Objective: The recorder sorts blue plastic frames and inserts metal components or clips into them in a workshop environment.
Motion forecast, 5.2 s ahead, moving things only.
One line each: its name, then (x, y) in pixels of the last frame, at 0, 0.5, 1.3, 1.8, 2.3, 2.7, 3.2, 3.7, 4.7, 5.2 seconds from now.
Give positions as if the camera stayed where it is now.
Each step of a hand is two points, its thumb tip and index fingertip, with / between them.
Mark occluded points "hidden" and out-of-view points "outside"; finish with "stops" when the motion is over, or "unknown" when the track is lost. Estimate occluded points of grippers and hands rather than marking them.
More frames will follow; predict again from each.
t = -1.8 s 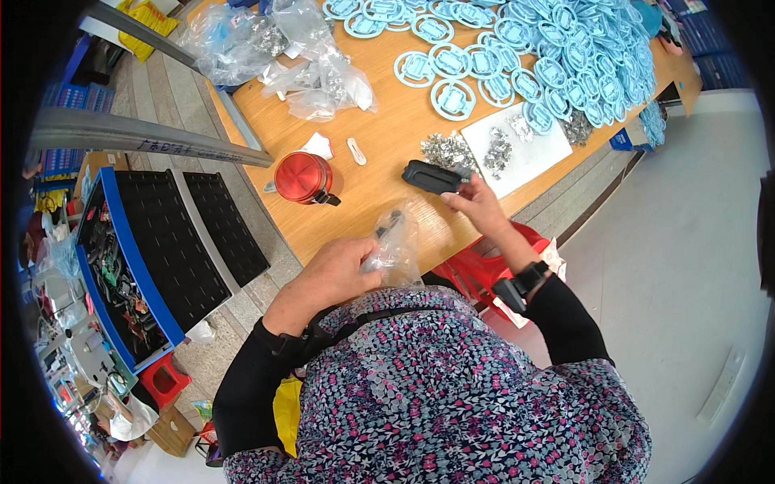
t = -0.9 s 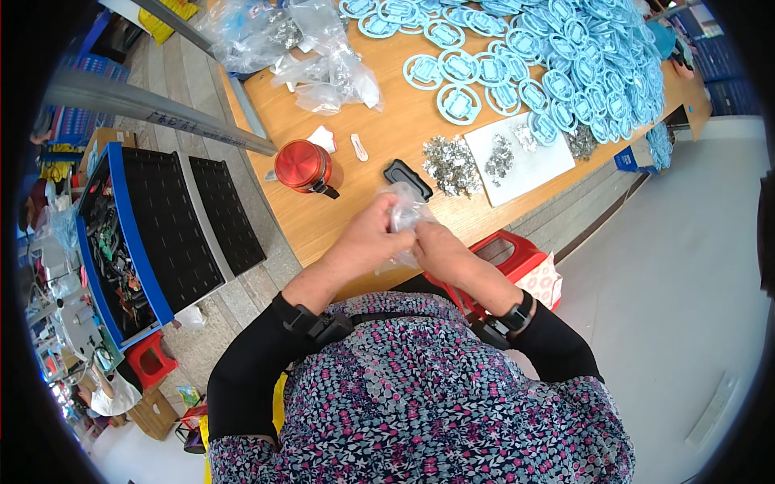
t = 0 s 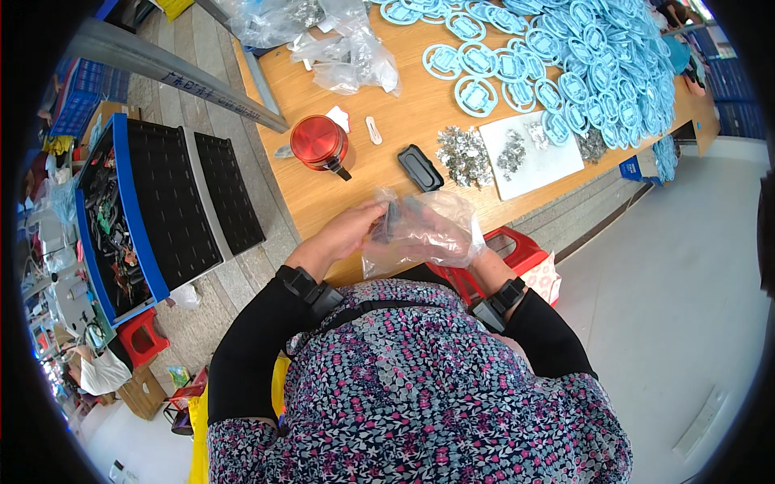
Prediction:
black plastic case: (420, 168) (420, 168) (417, 169) (419, 169) (440, 187) (419, 225) (434, 231) (395, 217) (385, 218) (416, 225)
clear plastic bag: (421, 231) (406, 228) (369, 228) (370, 230) (361, 223) (357, 222) (364, 216) (391, 213) (388, 222) (421, 233)
left hand: (381, 203)/(396, 205) (383, 195)/(403, 205) (317, 213)/(328, 212) (319, 211)/(332, 210) (313, 200)/(325, 200) (321, 199)/(335, 197) (318, 201)/(330, 198) (342, 199)/(355, 202) (365, 221)/(375, 206) (386, 223)/(398, 213)
right hand: (413, 247)/(404, 207) (381, 239)/(379, 221) (424, 175)/(430, 165) (429, 178)/(439, 164) (447, 207)/(460, 189) (433, 245)/(439, 222) (444, 250)/(451, 230) (418, 233)/(418, 212) (415, 237)/(412, 208) (441, 236)/(430, 213)

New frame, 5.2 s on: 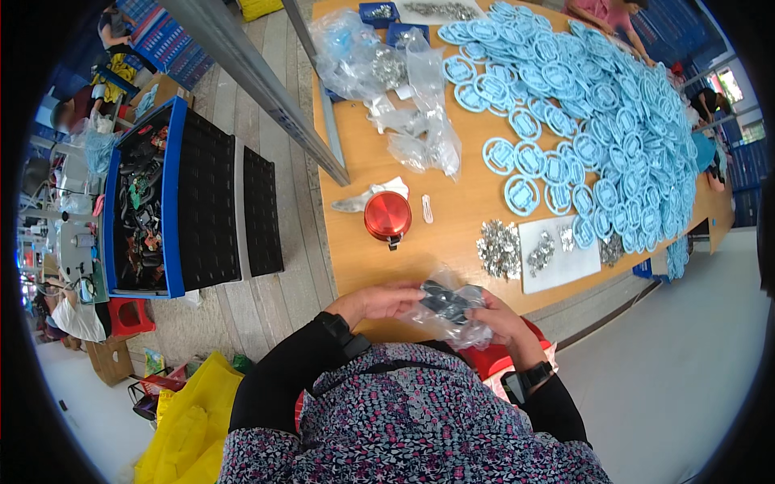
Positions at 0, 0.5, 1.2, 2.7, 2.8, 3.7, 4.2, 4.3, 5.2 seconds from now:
black plastic case: (447, 302) (413, 119) (355, 144) (364, 143) stops
clear plastic bag: (449, 310) (414, 134) (358, 154) (361, 148) stops
left hand: (421, 294)/(431, 287) (284, 198)/(292, 200) (332, 132)/(349, 147) (362, 214)/(366, 191) (360, 216)/(363, 195) (551, 314)/(539, 301) (542, 305)/(535, 313) (540, 309)/(528, 311) (540, 290)/(551, 284)
right hand: (467, 316)/(460, 293) (439, 137)/(438, 116) (376, 161)/(390, 153) (470, 202)/(457, 196) (475, 203)/(463, 196) (582, 176)/(572, 166) (566, 191)/(559, 183) (564, 191)/(557, 184) (592, 195)/(585, 185)

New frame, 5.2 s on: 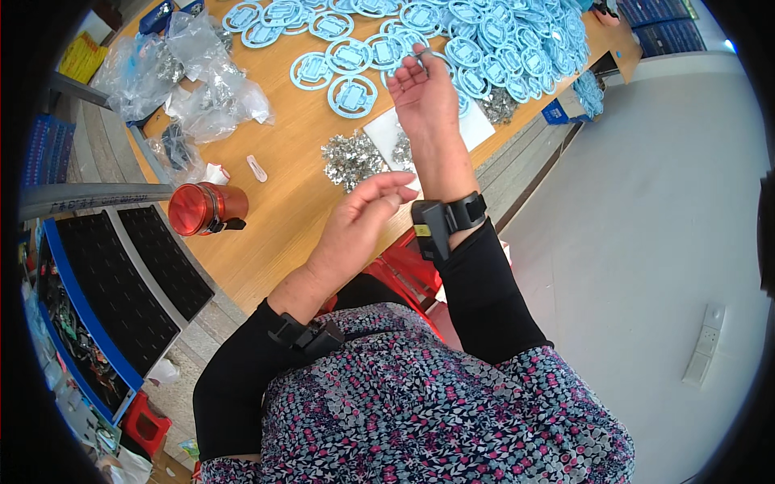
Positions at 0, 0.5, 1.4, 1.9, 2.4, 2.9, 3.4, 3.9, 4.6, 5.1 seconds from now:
red plastic stool with floral pad: (499, 252) (499, 252) (499, 252) (499, 252) (499, 252) (499, 252) (499, 252) (499, 252) (490, 257) (477, 255)
left hand: (395, 196)/(411, 181) (423, 230)/(433, 210) (442, 211)/(441, 223) (434, 214)/(447, 227) (446, 226)/(459, 237) (451, 268)/(442, 265) (399, 255)/(398, 249) (299, 250)/(304, 248) (312, 227)/(306, 251) (293, 232)/(290, 259)
right hand: (428, 56)/(416, 49) (438, 58)/(430, 52) (439, 54)/(435, 48) (445, 59)/(443, 53) (459, 60)/(456, 54) (463, 68)/(461, 61) (443, 84)/(438, 81) (429, 300)/(431, 296) (453, 295)/(450, 305) (463, 293)/(447, 303)

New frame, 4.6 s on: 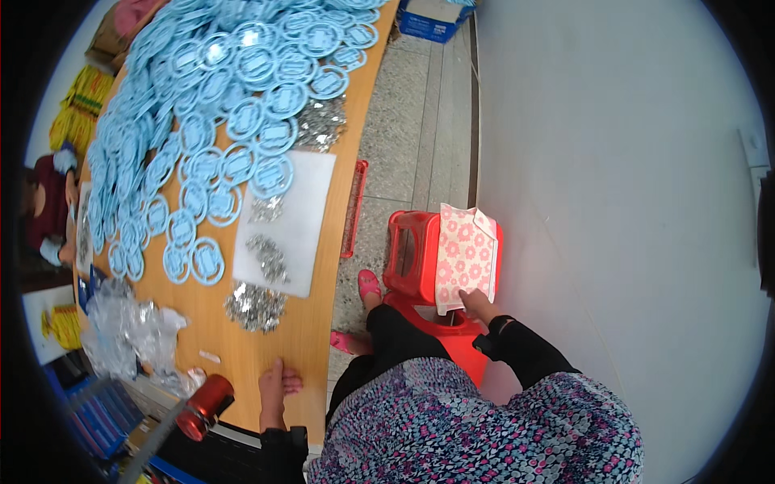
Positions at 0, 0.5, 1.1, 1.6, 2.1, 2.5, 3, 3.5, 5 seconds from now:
red plastic stool with floral pad: (448, 257) (447, 250) (432, 249) (441, 235) (441, 235) (441, 235) (441, 235) (441, 235) hidden
round cardboard bin of blue frames: hidden (373, 78) hidden hidden hidden hidden hidden hidden (418, 82)
left hand: (278, 359)/(292, 373) (271, 370)/(288, 386) (276, 367)/(292, 387) (280, 358)/(300, 373) (274, 361)/(296, 382) (271, 359)/(294, 379) (271, 354)/(295, 372) (309, 327)/(324, 333) (402, 261)/(407, 273)
right hand: (459, 293)/(466, 301) (472, 281)/(467, 295) (441, 287)/(464, 289) (398, 281)/(402, 276) (431, 254)/(434, 249) (441, 290)/(443, 285) (422, 223)/(422, 212) (410, 190)/(421, 186) (453, 124)/(458, 122)

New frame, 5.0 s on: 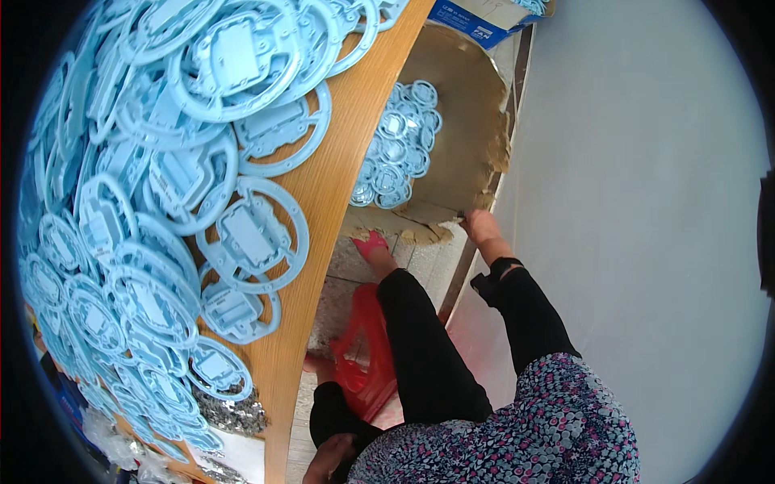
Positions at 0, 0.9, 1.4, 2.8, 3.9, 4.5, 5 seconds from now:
round cardboard bin of blue frames: (426, 139) (471, 197) (471, 197) (436, 167) (415, 226) stops
left hand: (347, 438)/(352, 437) (392, 393)/(378, 392) (389, 396)/(369, 366) (333, 409)/(327, 393) (342, 436)/(337, 429) (329, 425)/(320, 421) (333, 423)/(331, 411)
right hand: (459, 224)/(467, 219) (416, 357)/(415, 353) (406, 362)/(397, 352) (420, 242)/(412, 214) (384, 411)/(379, 402) (389, 410)/(384, 407) (375, 406)/(373, 399)

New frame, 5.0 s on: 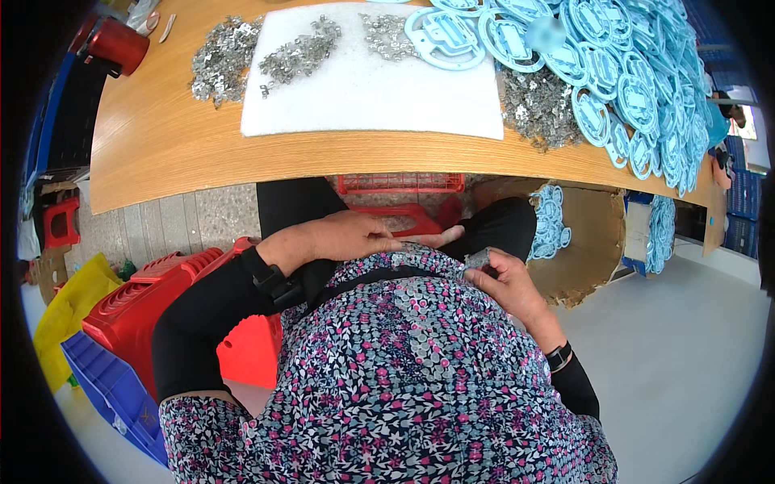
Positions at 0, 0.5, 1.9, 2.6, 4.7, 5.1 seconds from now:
left hand: (395, 240)/(390, 235) (378, 213)/(370, 208) outside/(551, 43) outside outside outside
right hand: (469, 276)/(472, 271) (450, 246)/(454, 240) (378, 259)/(369, 193) (350, 141)/(311, 180) (464, 194)/(467, 189) (423, 193)/(424, 184)

